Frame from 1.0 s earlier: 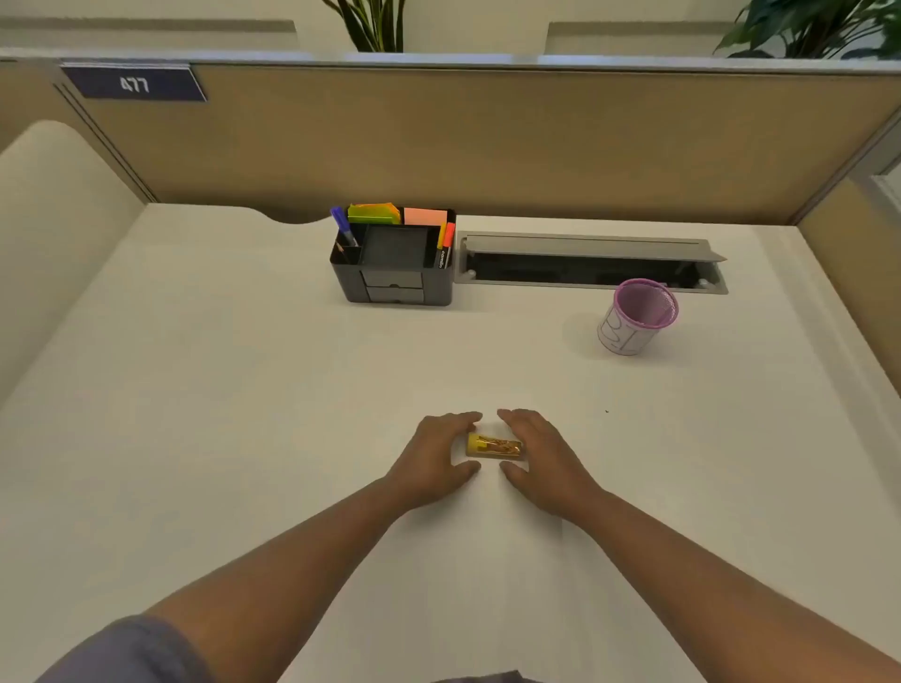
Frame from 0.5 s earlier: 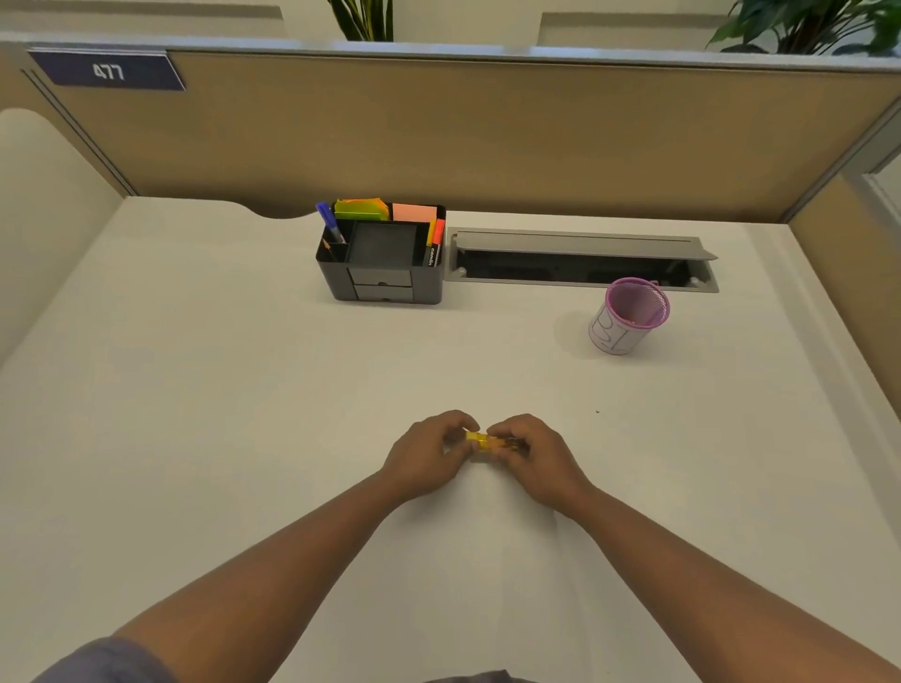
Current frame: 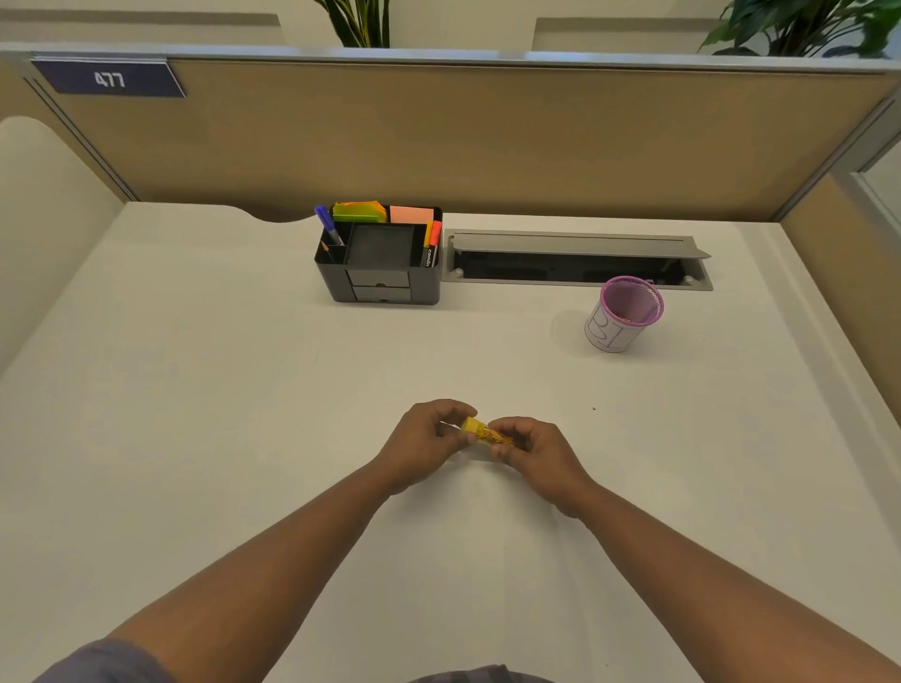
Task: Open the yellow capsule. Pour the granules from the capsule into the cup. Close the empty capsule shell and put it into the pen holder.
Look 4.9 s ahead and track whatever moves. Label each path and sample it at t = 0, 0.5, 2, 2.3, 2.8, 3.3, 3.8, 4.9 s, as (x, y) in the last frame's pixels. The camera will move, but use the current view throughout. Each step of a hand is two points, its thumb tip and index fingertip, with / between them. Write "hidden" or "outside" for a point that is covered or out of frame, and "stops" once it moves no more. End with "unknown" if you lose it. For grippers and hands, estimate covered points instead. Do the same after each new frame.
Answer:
translucent yellow capsule tube: (493, 435) (493, 436) (656, 314) (654, 311) (650, 305) (653, 288) (658, 284) (489, 373)
small yellow capsule cap: (470, 425) (469, 428) (484, 371) (483, 371) (482, 373) (482, 373) (482, 373) (449, 370)
left hand: (471, 438)/(476, 419) (467, 440)/(473, 422) (486, 372)/(483, 367) (483, 375)/(482, 370) (480, 377)/(481, 372) (480, 379)/(480, 371) (484, 376)/(483, 372) (446, 379)/(451, 360)
right hand: (493, 451)/(488, 429) (491, 449)/(485, 430) (651, 315)/(659, 305) (651, 314)/(651, 302) (649, 306)/(647, 292) (653, 288)/(669, 262) (660, 292)/(679, 261) (513, 382)/(514, 364)

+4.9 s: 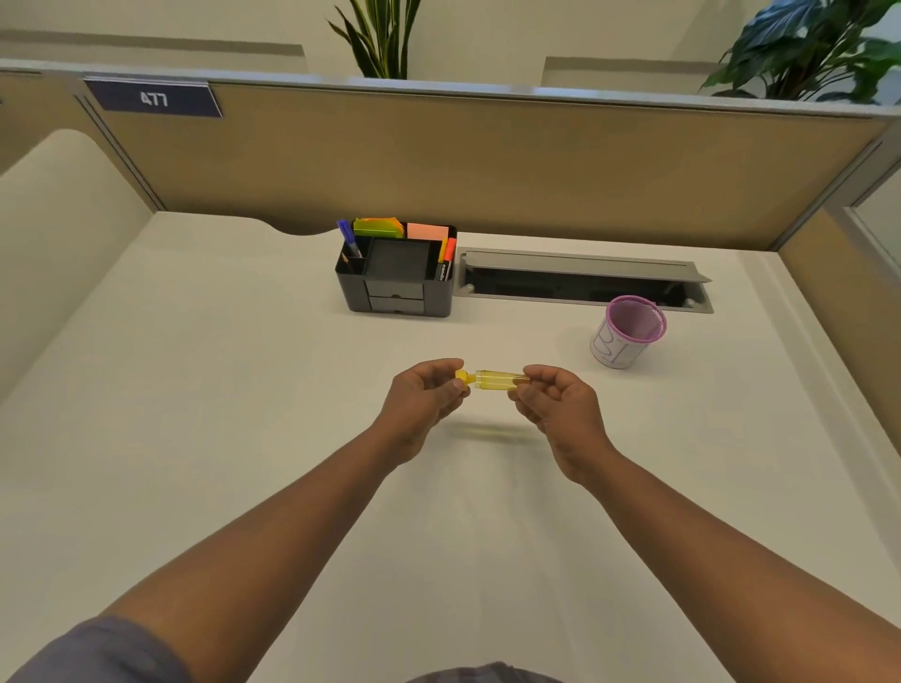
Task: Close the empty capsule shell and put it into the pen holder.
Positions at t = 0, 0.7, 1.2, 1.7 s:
translucent yellow capsule tube: (500, 380) (488, 391) (478, 395) (434, 290)
small yellow capsule cap: (462, 376) (463, 385) (459, 384) (414, 284)
left hand: (459, 385)/(463, 366) (460, 389)/(465, 376) (454, 390)/(462, 373) (408, 373)/(412, 369)
right hand: (522, 390)/(524, 372) (506, 403)/(507, 390) (492, 410)/(494, 401) (448, 297)/(444, 293)

